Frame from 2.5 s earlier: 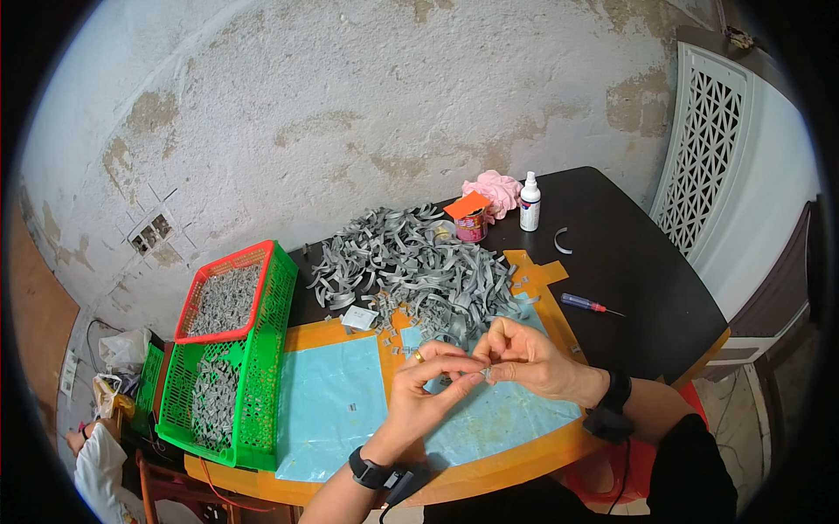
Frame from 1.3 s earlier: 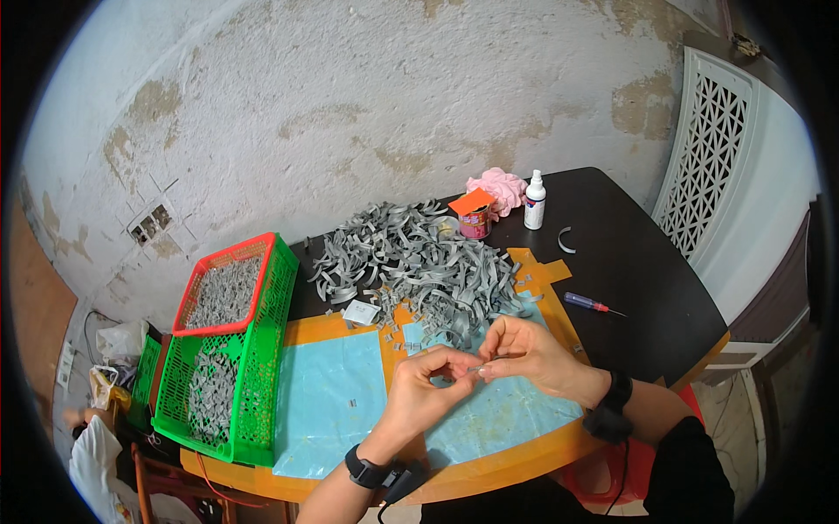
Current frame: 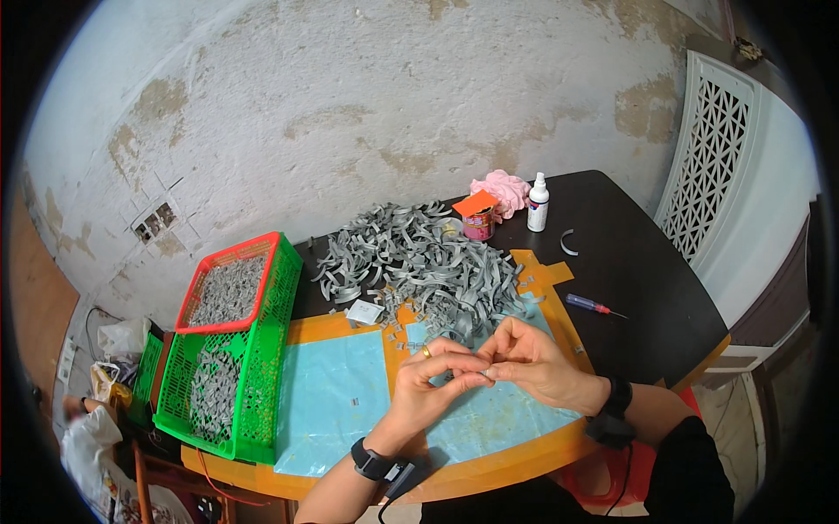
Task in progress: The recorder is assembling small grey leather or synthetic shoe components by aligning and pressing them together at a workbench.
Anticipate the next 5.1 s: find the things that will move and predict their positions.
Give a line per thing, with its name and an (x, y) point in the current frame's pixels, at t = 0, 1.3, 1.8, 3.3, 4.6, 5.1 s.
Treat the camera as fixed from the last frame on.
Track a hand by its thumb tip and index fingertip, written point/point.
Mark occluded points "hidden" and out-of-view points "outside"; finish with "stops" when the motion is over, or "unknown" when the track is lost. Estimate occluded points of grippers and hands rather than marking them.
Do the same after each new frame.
left hand: (488, 378)/(487, 363) (478, 371)/(473, 347) (477, 369)/(472, 341) (477, 363)/(482, 352) (353, 320)/(350, 302) (458, 379)/(458, 368)
right hand: (496, 368)/(503, 350) (488, 383)/(492, 359) (488, 375)/(489, 357) (493, 372)/(489, 355) (499, 338)/(503, 336) (501, 331)/(494, 329)

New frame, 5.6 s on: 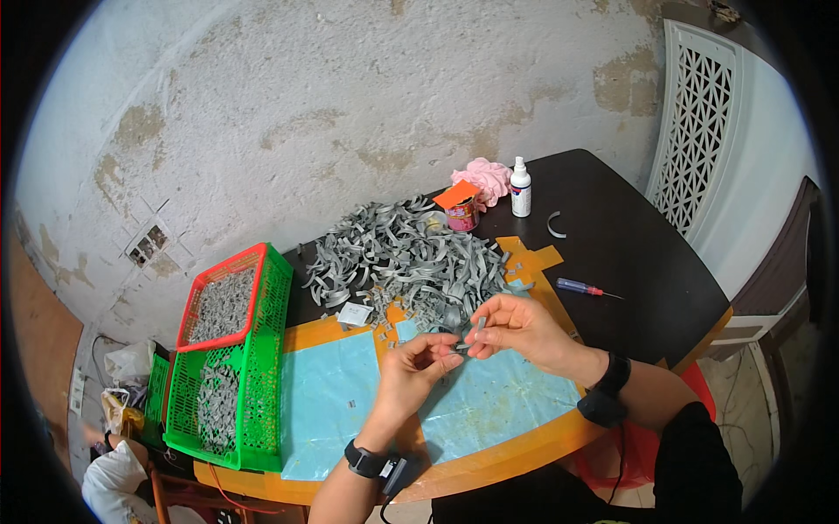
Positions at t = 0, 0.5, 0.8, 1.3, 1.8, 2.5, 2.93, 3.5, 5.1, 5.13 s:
grey leather strip: (477, 330) (482, 344) (477, 347) (468, 348) (470, 354) (470, 354) (472, 352) (470, 364) stops
small metal buckle: (460, 347) (465, 352) (465, 352) (464, 350) (468, 355) (469, 355) (471, 353) (459, 363) (473, 365) (472, 365)
left hand: (458, 356)/(457, 346) (464, 357)/(464, 348) (459, 354)/(461, 348) (455, 352)/(462, 341) (462, 355)/(468, 346) (466, 353)/(473, 344) (467, 358)/(471, 345) (453, 354)/(458, 345) (469, 365)/(473, 358) (469, 365)/(472, 358)
right hand: (484, 334)/(474, 321) (482, 352)/(470, 336) (479, 356)/(467, 345) (485, 341)/(478, 340) (484, 344)/(478, 343) (481, 348)/(481, 343) (480, 344)/(480, 338) (489, 371)/(470, 364) (482, 363)/(478, 354) (482, 364)/(479, 357)

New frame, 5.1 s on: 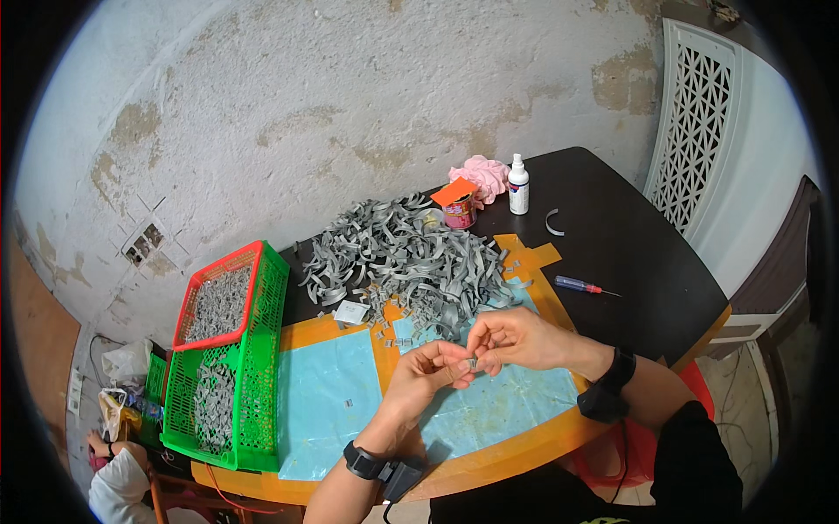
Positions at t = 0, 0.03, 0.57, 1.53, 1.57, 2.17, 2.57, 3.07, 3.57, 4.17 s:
grey leather strip: (472, 363) (471, 363) (467, 362) (453, 344) (453, 344) (468, 346) (472, 353) (461, 355) (468, 364) (472, 364)
left hand: (467, 363)/(471, 357) (467, 363)/(470, 356) (460, 358)/(454, 351) (457, 355)/(455, 341) (456, 354)/(455, 340) (467, 357)/(467, 340) (466, 363)/(467, 346) (467, 364)/(465, 351) (472, 371)/(469, 358) (469, 372)/(470, 358)

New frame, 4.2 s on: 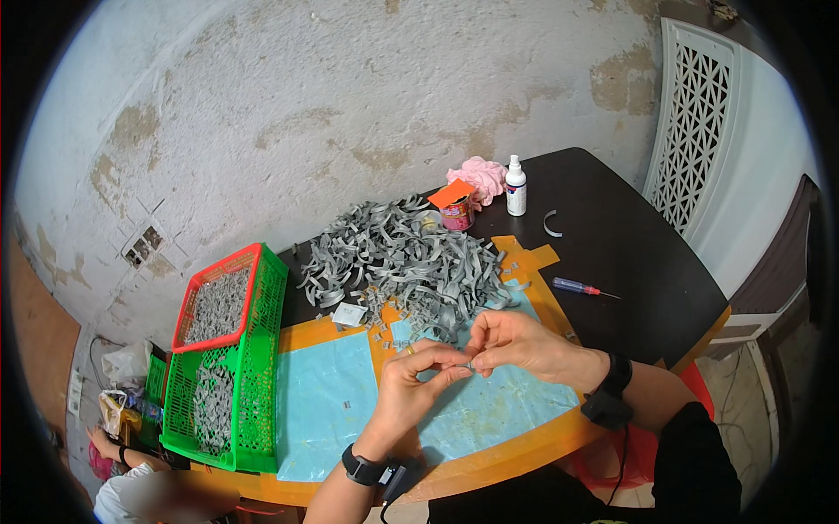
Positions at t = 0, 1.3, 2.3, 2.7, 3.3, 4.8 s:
left hand: (467, 374)/(468, 360) (454, 364)/(457, 346) (462, 370)/(463, 359) (466, 371)/(464, 358) (468, 375)/(464, 362) (463, 368)/(452, 363)

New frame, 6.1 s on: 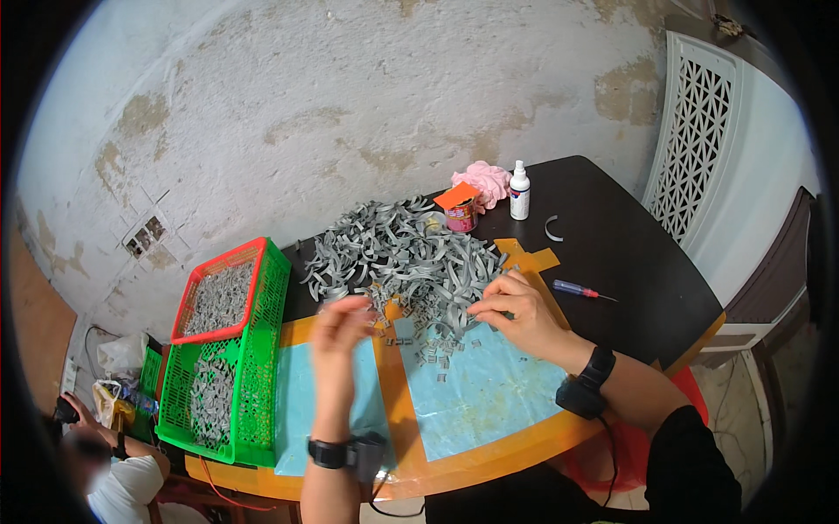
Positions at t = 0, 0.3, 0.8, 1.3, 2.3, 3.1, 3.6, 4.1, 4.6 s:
grey leather strip: hidden (471, 316) (461, 333) (472, 352) (463, 353) (464, 352) (464, 356) (472, 354) (464, 361)
small metal buckle: hidden hidden (448, 337) (451, 343) (458, 356) (462, 353) (463, 356) (458, 355) (462, 361)
left hand: (362, 323)/(356, 302) (453, 345)/(448, 319) (445, 337)/(444, 332) (449, 349)/(444, 347) (452, 354)/(458, 351) (457, 352)/(464, 343) (456, 355)/(464, 347) (451, 355)/(457, 347) (456, 359)/(460, 353)
right hand: (484, 318)/(480, 312) (485, 317)/(479, 310) (479, 332)/(475, 328) (480, 326)/(470, 316) (475, 352)/(466, 347) (477, 348)/(474, 340) (477, 352)/(470, 334) (482, 350)/(469, 343) (486, 366)/(474, 365)

